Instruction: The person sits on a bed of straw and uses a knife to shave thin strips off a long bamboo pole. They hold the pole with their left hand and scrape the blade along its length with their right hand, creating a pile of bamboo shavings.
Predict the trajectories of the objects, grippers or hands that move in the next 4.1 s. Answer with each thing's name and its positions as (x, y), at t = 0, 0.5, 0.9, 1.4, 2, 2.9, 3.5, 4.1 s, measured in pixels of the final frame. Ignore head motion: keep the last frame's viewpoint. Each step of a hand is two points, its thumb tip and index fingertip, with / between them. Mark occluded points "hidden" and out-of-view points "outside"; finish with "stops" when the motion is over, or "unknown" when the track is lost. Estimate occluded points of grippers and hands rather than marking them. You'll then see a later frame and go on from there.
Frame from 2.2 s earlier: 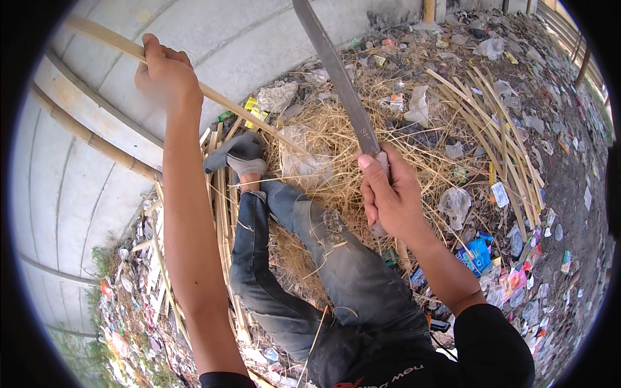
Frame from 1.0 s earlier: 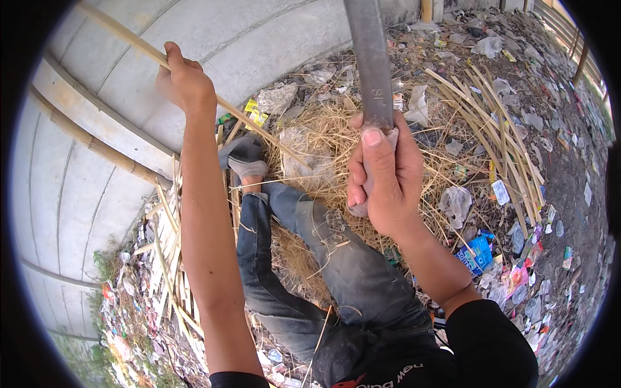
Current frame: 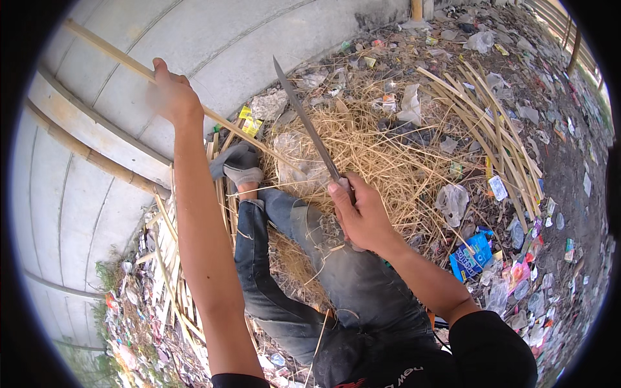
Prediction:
long split bamboo strip: (189, 101) (194, 94) (195, 92) (198, 91) (195, 93) (160, 284) (255, 266) (294, 336)
long steel machete: (320, 147) (330, 159) (316, 194) (321, 131) (307, 170) (501, 202) stops
left hand: (160, 58)/(170, 84) (164, 52)/(171, 76) (170, 51)/(174, 76) (183, 53)/(178, 78) (178, 63)/(173, 86) (155, 351)/(158, 329) (234, 336)/(233, 291) outside/(270, 363)
right hand: (335, 194)/(338, 193) (335, 193)/(339, 198) (324, 215)/(329, 212) (333, 208)/(334, 202) (335, 211)/(336, 212) (457, 235)/(461, 230) (396, 228)/(389, 215) (338, 147)/(329, 150)

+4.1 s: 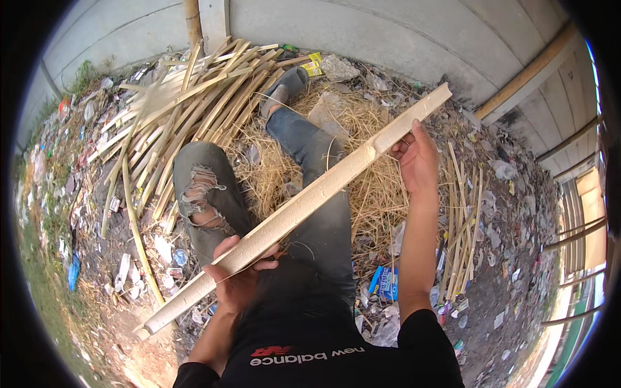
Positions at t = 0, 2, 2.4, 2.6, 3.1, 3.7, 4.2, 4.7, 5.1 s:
long split bamboo strip: (296, 210) (292, 152) (277, 150) (265, 137) (270, 128) (248, 93) (270, 72) (283, 90) (280, 116)
left hand: (202, 267)/(235, 230) (286, 157)/(280, 136) (277, 170)/(278, 170) (261, 156)/(266, 160) (269, 134)/(273, 141) (238, 98)/(254, 112) (265, 69)/(276, 83) (282, 80)/(290, 88) (269, 104)/(287, 114)
right hand: (419, 123)/(406, 122) (308, 119)/(306, 127) (333, 114)/(329, 120) (426, 216)/(423, 218) (349, 310)/(351, 309) (386, 278)/(388, 276) (332, 277)/(333, 277) (323, 251)/(324, 246) (327, 245)/(328, 243)

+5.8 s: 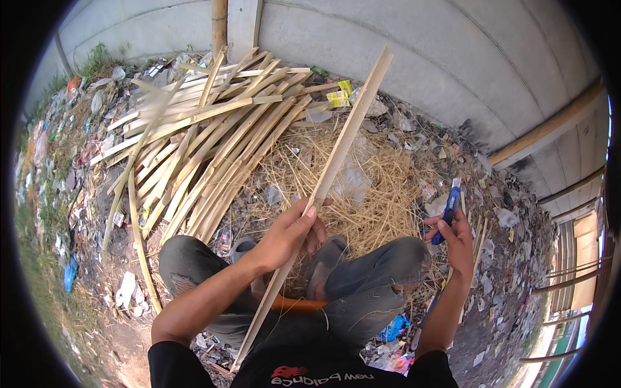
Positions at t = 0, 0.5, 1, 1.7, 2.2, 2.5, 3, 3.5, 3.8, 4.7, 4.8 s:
long split bamboo strip: (316, 202) (288, 181) (270, 184) (279, 225) (274, 207) (282, 209) (295, 225) (289, 211) (297, 215) (277, 215) (273, 217)
blue utility knife: (448, 211) (324, 153) (306, 181) (346, 109) (320, 170) (295, 223) (363, 141) (310, 199) (349, 152) (378, 139) (349, 162)
left hand: (312, 206)/(329, 204) (289, 194)/(298, 186) (274, 203)/(275, 191) (276, 238)/(274, 233) (275, 229)/(278, 225) (285, 229)/(283, 239) (297, 243)/(291, 256) (291, 233)/(284, 250) (297, 238)/(286, 254) (284, 238)/(284, 225) (283, 235)/(282, 218)
right hand: (439, 222)/(441, 214) (337, 152)/(318, 160) (306, 192)/(311, 188) (343, 118)/(352, 142) (315, 176)/(319, 179) (294, 227)/(302, 226) (354, 142)/(360, 163) (311, 197)/(323, 210) (343, 157)/(350, 175) (377, 145)/(377, 164) (347, 167)/(352, 184)

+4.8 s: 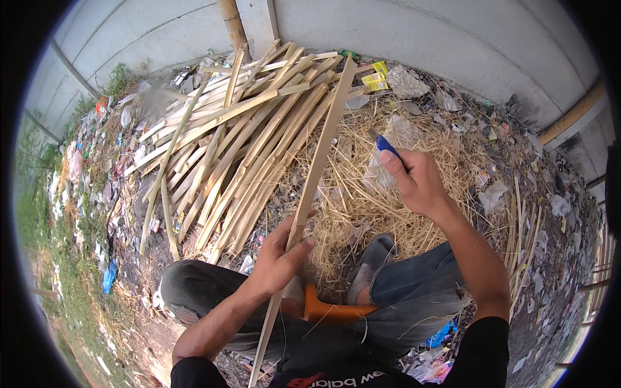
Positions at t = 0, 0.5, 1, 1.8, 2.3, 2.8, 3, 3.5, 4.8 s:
long split bamboo strip: (300, 219) (305, 232) (297, 221) (309, 236) (297, 230) (300, 239) (314, 246) (305, 227) (312, 228)
blue utility knife: (387, 148) (352, 154) (330, 188) (391, 147) (340, 194) (333, 214) (413, 115) (336, 223) (422, 118)
left hand: (311, 241)/(312, 220) (306, 244)/(307, 242) (300, 236)/(299, 231) (309, 254)/(308, 244) (295, 249)/(291, 238) (297, 256)/(293, 245) (306, 265)/(301, 252) (308, 244)/(305, 260) (311, 252)/(310, 268)
right hand: (383, 156)/(393, 175) (340, 170)/(359, 187) (332, 182)/(355, 192) (382, 151)/(396, 166) (339, 188)/(358, 197) (330, 212)/(353, 218) (407, 117)/(417, 144) (333, 220)/(352, 223) (420, 124)/(425, 153)

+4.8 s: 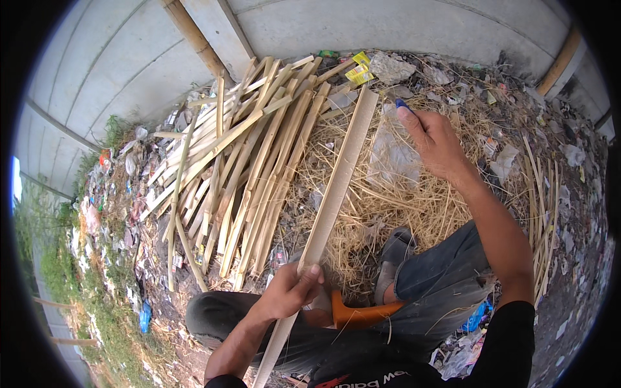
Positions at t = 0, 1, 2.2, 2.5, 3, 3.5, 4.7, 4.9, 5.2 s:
long split bamboo strip: (315, 242) (309, 243) (321, 258) (288, 239) (296, 238) (303, 254) (309, 247) (310, 245) (314, 244)
blue utility knife: (403, 107) (403, 112) (457, 77) (401, 98) (319, 244) (329, 185) (416, 79) (394, 106) (373, 130)
left hand: (317, 267)/(320, 282) (308, 269)/(312, 285) (328, 293)/(325, 285) (307, 271)/(303, 263) (307, 262)/(305, 232) (316, 275)/(321, 248) (313, 284)/(322, 259) (314, 281)/(320, 254) (317, 282)/(320, 252)
right hand: (400, 114)/(415, 142) (395, 114)/(408, 139) (448, 72)/(458, 101) (399, 106)/(415, 132) (314, 256)/(339, 248) (316, 204)/(349, 210) (410, 80)/(421, 106) (391, 110)/(398, 122) (373, 130)/(387, 143)

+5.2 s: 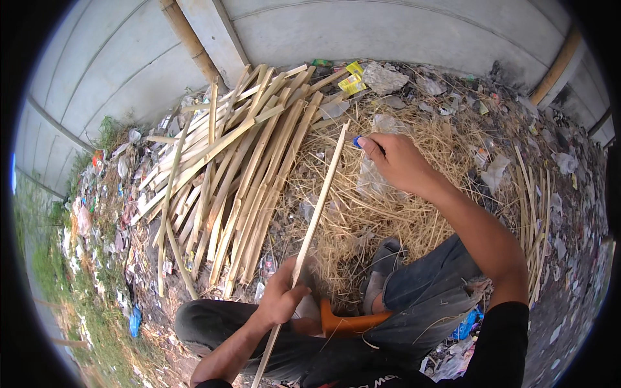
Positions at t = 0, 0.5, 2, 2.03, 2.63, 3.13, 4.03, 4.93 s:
long split bamboo strip: (303, 254) (301, 252) (292, 256) (293, 254) (290, 254) (290, 251) (276, 240) (291, 249)
blue utility knife: (362, 143) (338, 178) (320, 194) (326, 173) (314, 204) (321, 196) (322, 285) (333, 154)
left hand: (306, 292)/(308, 262) (302, 289)/(307, 262) (298, 290)/(305, 262) (298, 291)/(306, 263) (299, 289)/(304, 258) (305, 286)/(300, 256) (294, 260)/(264, 229) (297, 275)/(273, 239)
right hand: (362, 143)/(376, 156) (336, 168)/(368, 188) (317, 186)/(341, 205) (320, 176)/(344, 197) (309, 205)/(335, 222) (309, 205)/(333, 214) (319, 299)/(325, 286) (327, 159)/(346, 163)

